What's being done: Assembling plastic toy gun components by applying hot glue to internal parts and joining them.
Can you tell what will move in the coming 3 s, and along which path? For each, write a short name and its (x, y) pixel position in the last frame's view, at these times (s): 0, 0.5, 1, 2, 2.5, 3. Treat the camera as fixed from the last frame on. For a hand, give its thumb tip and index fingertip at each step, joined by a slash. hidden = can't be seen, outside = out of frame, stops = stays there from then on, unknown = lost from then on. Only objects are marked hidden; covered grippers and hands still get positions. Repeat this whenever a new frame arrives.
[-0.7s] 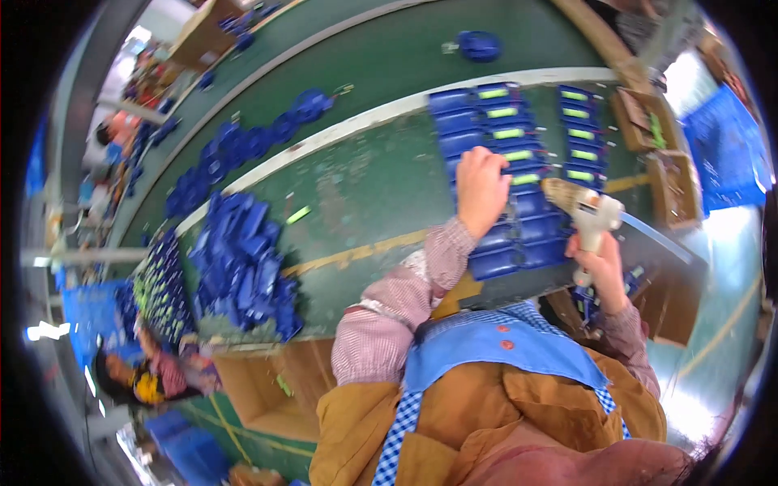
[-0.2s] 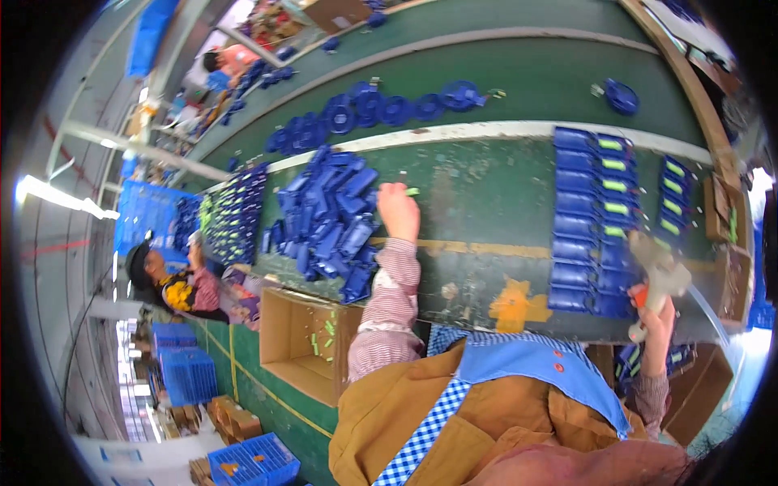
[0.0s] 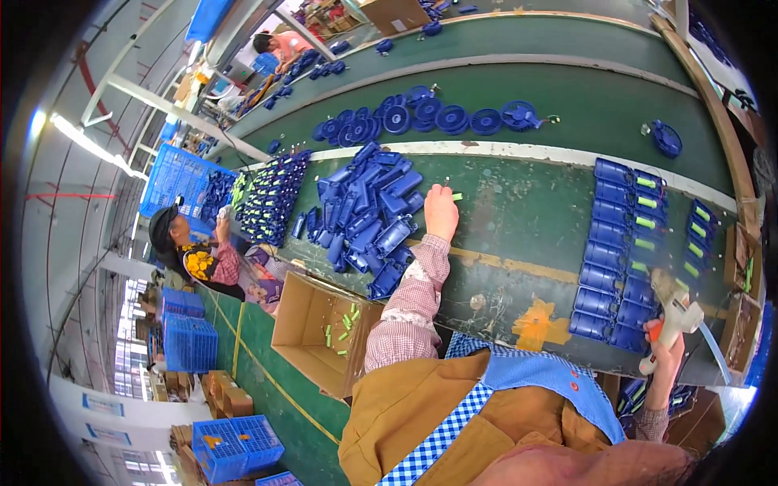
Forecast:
white hot glue gun: (677, 313) (675, 318) (666, 313) (658, 333) (665, 342) (664, 337)
light green cylindrical battery: (455, 197) (491, 204) (541, 215) (628, 270) (640, 288) (638, 289)
left hand: (448, 199)/(449, 195) (468, 194)/(468, 186) (526, 212)/(517, 215) (616, 272)/(613, 266) (629, 290)/(629, 280) (627, 291)/(628, 285)
right hand: (658, 340)/(660, 315) (653, 347)/(657, 325) (642, 346)/(644, 327) (633, 366)/(638, 346) (638, 374)/(644, 355) (638, 366)/(643, 350)

